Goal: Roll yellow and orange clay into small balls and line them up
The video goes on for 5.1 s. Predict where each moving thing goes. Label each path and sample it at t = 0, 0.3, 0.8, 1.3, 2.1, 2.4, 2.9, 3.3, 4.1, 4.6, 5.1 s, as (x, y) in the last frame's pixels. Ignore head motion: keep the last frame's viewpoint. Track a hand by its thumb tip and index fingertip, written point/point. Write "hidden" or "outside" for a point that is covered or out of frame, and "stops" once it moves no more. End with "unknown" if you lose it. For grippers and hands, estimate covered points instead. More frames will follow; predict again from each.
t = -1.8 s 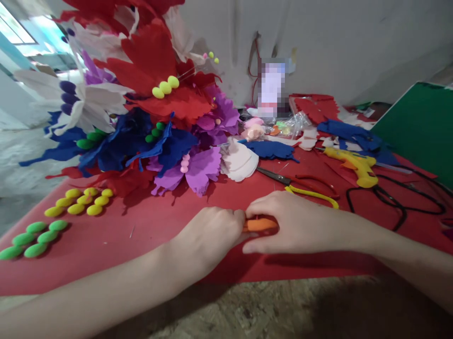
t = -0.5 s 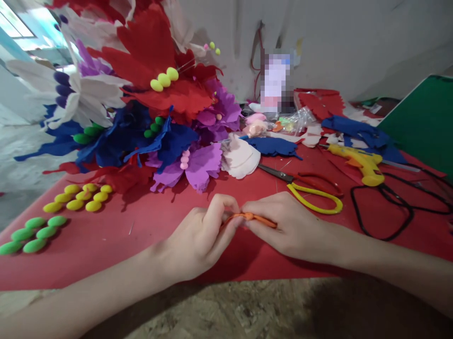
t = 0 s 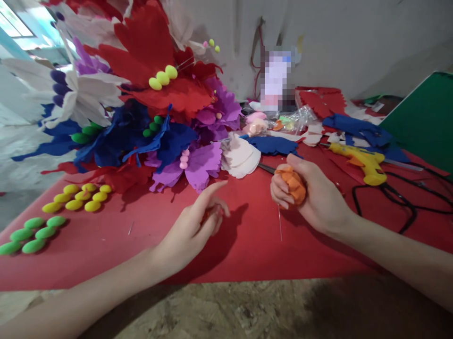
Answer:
orange clay piece: (292, 184) (282, 201) (261, 220) (268, 238) (264, 233) (332, 134) (285, 191) (282, 195) (236, 251) (243, 245) (243, 245)
orange clay piece: hidden hidden hidden hidden hidden (229, 241) (207, 231) stops
left hand: (216, 211)/(227, 193) (229, 228)/(240, 203) (268, 241)/(249, 215) (269, 242)/(249, 228) (262, 244)/(238, 251) (242, 239)/(249, 242) (227, 188)/(225, 208) (263, 218)/(261, 191) (188, 203)/(203, 202) (190, 216)/(206, 215) (190, 216)/(207, 215)
right hand: (279, 159)/(289, 190) (270, 184)/(263, 188) (260, 244)/(242, 187) (272, 252)/(234, 192) (248, 249)/(279, 258) (308, 131)/(307, 143) (264, 170)/(283, 197) (262, 178)/(266, 191) (252, 250)/(219, 235) (255, 295)/(237, 229) (245, 331)/(222, 244)

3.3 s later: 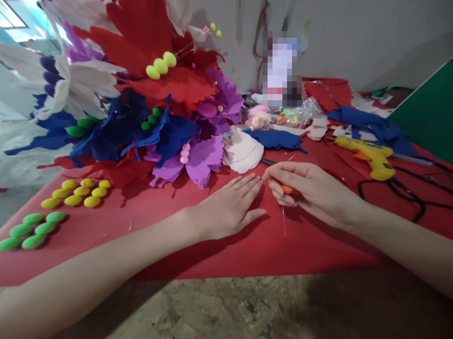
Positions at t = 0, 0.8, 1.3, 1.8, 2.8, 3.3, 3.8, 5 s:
orange clay piece: (288, 189) (240, 246) (246, 240) stops
orange clay piece: hidden (231, 204) (231, 204) (231, 204) (232, 204) (234, 198) (239, 194) (254, 201)
left hand: (266, 213)/(263, 186) (189, 198)/(205, 197) (192, 212)/(208, 210) (192, 211)/(209, 210) (197, 213)/(203, 179) (239, 206)/(233, 206) (238, 194)/(242, 203) (245, 208)/(234, 207)
right hand: (267, 172)/(270, 186) (255, 246)/(222, 231) (259, 290)/(241, 224) (249, 326)/(225, 239) (235, 217)/(225, 197) (233, 216)/(230, 195) (237, 207)/(233, 189) (239, 204)/(252, 211)

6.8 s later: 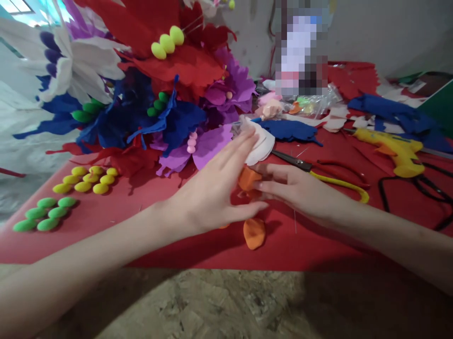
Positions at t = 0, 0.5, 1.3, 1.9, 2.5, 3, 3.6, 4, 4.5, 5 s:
orange clay piece: (254, 233) (254, 233) (254, 233) (254, 233) (254, 233) (254, 233) (256, 235) (262, 219) (273, 209) (271, 211)
orange clay piece: (223, 226) (223, 226) (223, 226) (223, 226) (223, 226) (212, 207) (217, 202) (213, 198) (217, 201) (208, 196)
orange clay piece: (248, 179) hidden hidden (247, 193) (247, 193) (249, 190) (248, 183) stops
left hand: (260, 200)/(263, 143) (240, 170)/(262, 159) (269, 206)/(277, 180) (216, 170)/(233, 171) (228, 225)/(232, 201) (226, 217)/(219, 205) (222, 208)/(227, 198) (268, 229)/(251, 235) (229, 212)/(230, 193) (224, 209)/(221, 189)
right hand: (252, 187)/(241, 180) (270, 156)/(261, 151) (281, 157)/(278, 151) (225, 248)/(215, 210) (257, 197)/(242, 181) (245, 195)/(240, 184) (259, 248)/(244, 227) (261, 231)/(248, 204) (277, 213)/(262, 207) (262, 220)/(265, 214)

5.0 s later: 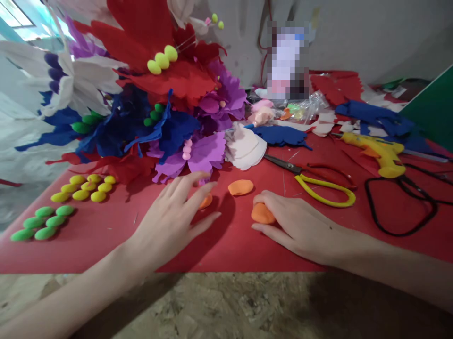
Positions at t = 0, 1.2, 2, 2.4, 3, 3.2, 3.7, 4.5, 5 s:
orange clay piece: (263, 214) (269, 245) (281, 202) (258, 236) (278, 225) (275, 236) (294, 178) (286, 191) (276, 212)
small orange clay piece: hidden hidden hidden hidden hidden hidden (239, 254) (244, 242) (246, 236)
left hand: (218, 213)/(215, 193) (257, 256)/(240, 267) (246, 259)/(252, 214) (262, 266)/(247, 227) (247, 227)/(259, 226) (284, 250)/(265, 227) (245, 245)/(249, 260) (277, 272)/(273, 217) (247, 220)/(259, 214)
right hand: (255, 223)/(258, 216) (257, 243)/(269, 259) (270, 189)/(278, 209) (257, 237)/(261, 254) (267, 221)/(286, 244) (264, 227)/(287, 253) (283, 181)/(283, 195) (275, 185)/(273, 193) (282, 174)/(313, 205)

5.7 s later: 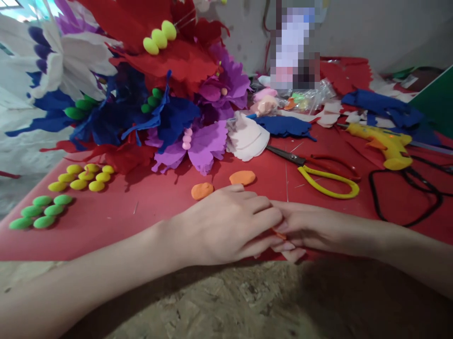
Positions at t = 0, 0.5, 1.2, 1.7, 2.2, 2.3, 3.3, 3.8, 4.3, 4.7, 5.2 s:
orange clay piece: (279, 234) (266, 219) (272, 209) (288, 184) (287, 185) (287, 184) (286, 190) (285, 185) (279, 185) (276, 204) (273, 227)
left hand: (281, 240)/(266, 228) (266, 226)/(253, 228) (259, 217)/(244, 226) (225, 249)/(238, 220) (229, 269)/(239, 208) (233, 274)/(239, 214) (248, 256)/(258, 230) (260, 256)/(265, 223) (275, 293)/(263, 216) (221, 215)/(229, 185) (212, 206)/(228, 184)
right hand: (267, 242)/(257, 229) (260, 236)/(274, 248) (266, 206)/(283, 226) (276, 178)/(290, 203) (274, 178)/(287, 204) (274, 178)/(287, 203) (267, 200)/(266, 197) (276, 178)/(272, 188) (268, 189)/(259, 183) (274, 241)/(252, 218) (289, 220)/(268, 191)

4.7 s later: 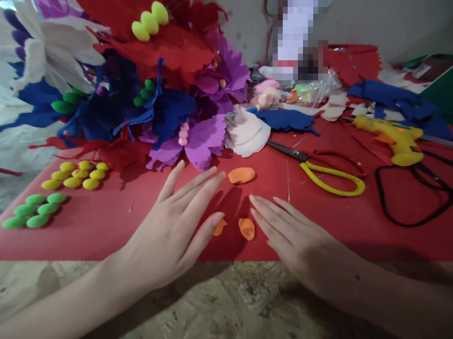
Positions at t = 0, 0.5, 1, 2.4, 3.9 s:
orange clay piece: (276, 203) (273, 227) (273, 227) (286, 234) (283, 224)
left hand: (217, 215)/(226, 183) (209, 206)/(226, 181) (211, 205)/(231, 189) (265, 233)/(252, 241) (249, 265)/(256, 206)
right hand: (274, 241)/(251, 217) (290, 220)/(269, 189) (272, 249)/(262, 207) (281, 232)/(282, 239) (286, 222)/(278, 226)

